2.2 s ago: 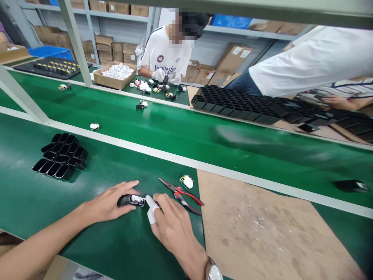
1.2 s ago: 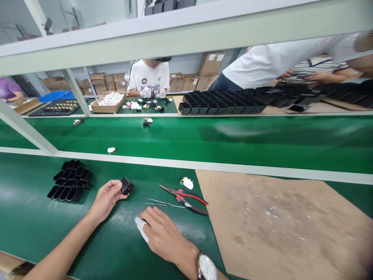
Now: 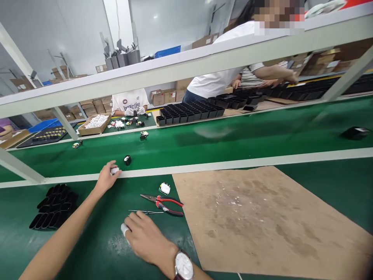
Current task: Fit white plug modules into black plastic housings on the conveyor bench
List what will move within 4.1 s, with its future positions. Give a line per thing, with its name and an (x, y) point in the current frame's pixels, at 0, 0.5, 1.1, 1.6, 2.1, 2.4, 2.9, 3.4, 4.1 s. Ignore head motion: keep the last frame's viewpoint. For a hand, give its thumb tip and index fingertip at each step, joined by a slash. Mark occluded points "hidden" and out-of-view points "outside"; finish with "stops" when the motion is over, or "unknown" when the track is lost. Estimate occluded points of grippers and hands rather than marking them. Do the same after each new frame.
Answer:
white plug module: (115, 170) (117, 206) (117, 206) (116, 206) (125, 218) (126, 219) (128, 218) (126, 217) (121, 216)
black plastic housing: hidden hidden hidden (45, 224) (80, 225) (107, 211) (110, 211) (112, 212) (116, 217)
left hand: (119, 171)/(116, 162) (98, 206)/(99, 190) (47, 235)/(51, 224) (50, 233)/(54, 226) (75, 235)/(77, 236) (109, 216)/(110, 217) (112, 217)/(114, 198) (112, 219)/(115, 198) (117, 225)/(115, 200)
right hand: (127, 233)/(128, 232) (166, 191)/(160, 185) (155, 212)/(147, 215) (122, 215)/(117, 202) (126, 223)/(123, 209) (127, 226)/(123, 212) (131, 225)/(122, 205) (132, 224)/(126, 210) (130, 221)/(120, 209)

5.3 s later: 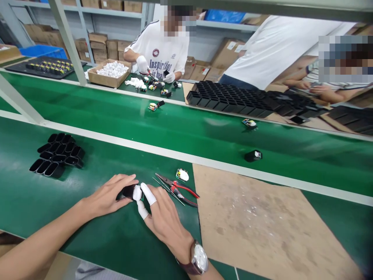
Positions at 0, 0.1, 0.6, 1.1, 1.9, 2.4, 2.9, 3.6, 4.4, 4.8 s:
metal tweezers: (169, 191) (169, 191) (169, 191) (169, 191) (145, 188) (143, 189) (139, 196) (140, 192) (137, 193) (148, 189)
left hand: (129, 196)/(136, 175) (130, 197)/(137, 176) (130, 201)/(137, 181) (126, 202)/(137, 178) (130, 203)/(135, 177) (131, 203)/(138, 178) (128, 204)/(139, 176) (130, 201)/(140, 178) (130, 201)/(139, 178) (130, 201)/(134, 191)
right hand: (143, 201)/(141, 182) (144, 201)/(141, 184) (137, 206)/(134, 197) (143, 202)/(137, 196) (157, 198)/(149, 194) (157, 200)/(151, 205) (155, 206)/(151, 215) (154, 202)/(150, 211) (152, 203)/(148, 211) (164, 201)/(154, 200)

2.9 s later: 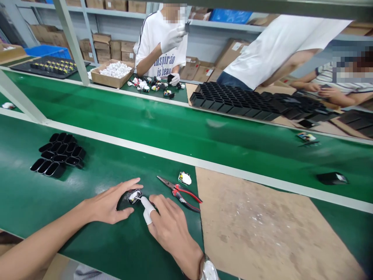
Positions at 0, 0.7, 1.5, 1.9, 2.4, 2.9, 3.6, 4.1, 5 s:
metal tweezers: (140, 199) (140, 196) (137, 197) (148, 192) (141, 196) (143, 198) (169, 202) stops
white plug module: (135, 196) (133, 197) (133, 197) (135, 197) (136, 198) (137, 199) (135, 196) (141, 181) (158, 136)
black plastic housing: (131, 198) (128, 198) (126, 199) (129, 197) (130, 198) (131, 201) (134, 198) (126, 180) (154, 137)
left hand: (129, 207)/(140, 179) (131, 204)/(141, 181) (131, 204)/(140, 180) (130, 204)/(134, 194) (131, 203)/(136, 190) (132, 205)/(140, 199) (130, 204)/(134, 207) (118, 167)/(117, 169) (128, 131)/(126, 126)
right hand: (156, 210)/(152, 219) (155, 207)/(151, 215) (153, 208)/(148, 215) (165, 205)/(155, 203) (157, 210)/(150, 216) (159, 209)/(151, 211) (144, 206)/(139, 198) (144, 210)/(135, 210) (128, 219)/(134, 222)

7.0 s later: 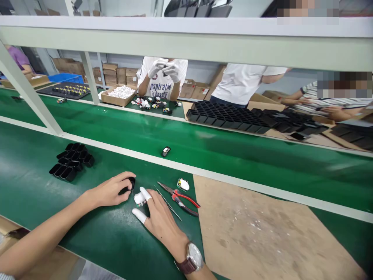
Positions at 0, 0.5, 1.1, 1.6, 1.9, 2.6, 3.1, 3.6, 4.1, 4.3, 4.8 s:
metal tweezers: (168, 205) (168, 205) (168, 205) (168, 205) (168, 205) (168, 205) (168, 205) (157, 189) (145, 195) stops
white plug module: (140, 199) (137, 201) (141, 197) (141, 189) (142, 190) (147, 191) (142, 192) (135, 187) (139, 192) (138, 193) (137, 194)
black plastic housing: (130, 184) (127, 184) (127, 182) (133, 192) (134, 193) (137, 194) (136, 195) (133, 192) (134, 196) stops
left hand: (129, 191)/(130, 193) (123, 193)/(133, 179) (125, 196)/(133, 175) (132, 202)/(140, 182) (132, 201)/(140, 182) (133, 202)/(142, 183) (135, 207)/(142, 185) (131, 203)/(137, 180) (135, 205)/(141, 182) stops
right hand: (139, 206)/(139, 190) (143, 214)/(138, 199) (150, 209)/(140, 196) (149, 205)/(145, 189) (149, 206)/(146, 190) (150, 205)/(147, 195) (145, 209)/(143, 208) (160, 197)/(159, 191) (157, 206)/(150, 207) (159, 207)/(153, 212) (155, 206)/(151, 213)

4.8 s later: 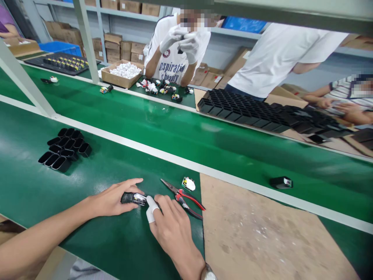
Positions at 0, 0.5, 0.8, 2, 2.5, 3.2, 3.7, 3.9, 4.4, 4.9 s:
metal tweezers: (146, 197) (145, 198) (157, 195) (152, 190) stops
white plug module: (139, 199) (137, 200) (137, 199) (137, 199) (150, 202) (150, 158) (153, 129) (205, 144) stops
black plastic housing: (133, 198) (130, 199) (131, 199) (129, 199) (147, 202) (149, 160) (153, 133) (203, 146) stops
left hand: (135, 205)/(143, 179) (135, 205)/(144, 180) (135, 205)/(143, 183) (133, 205)/(137, 196) (136, 205)/(140, 205) (132, 157)/(129, 144) (142, 136)/(137, 127) (154, 176)/(148, 177) (139, 174)/(132, 179) (127, 171)/(117, 177)
right hand: (158, 208)/(152, 215) (158, 209)/(154, 219) (167, 201)/(161, 197) (145, 210)/(137, 196) (157, 200)/(152, 188) (156, 204)/(153, 187) (159, 203)/(155, 191) (160, 200)/(154, 190) (157, 198)/(153, 189) (149, 199)/(147, 197)

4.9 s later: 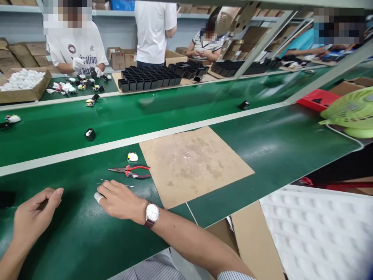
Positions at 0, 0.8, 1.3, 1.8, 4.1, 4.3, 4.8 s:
black plastic housing: hidden hidden hidden outside (82, 190) stops
white plug module: hidden hidden outside outside outside outside (24, 143)
left hand: (63, 190)/(57, 203) (84, 202)/(89, 198) (67, 192)/(69, 186) (8, 203)/(9, 209) (61, 169)/(63, 158) (49, 153)/(45, 144) (40, 141)/(34, 137)
right hand: (103, 197)/(102, 196) (91, 225)/(92, 222) (102, 222)/(95, 226) (113, 218)/(98, 226) (105, 208)/(87, 210) (104, 208)/(87, 209) (96, 220)/(92, 216)

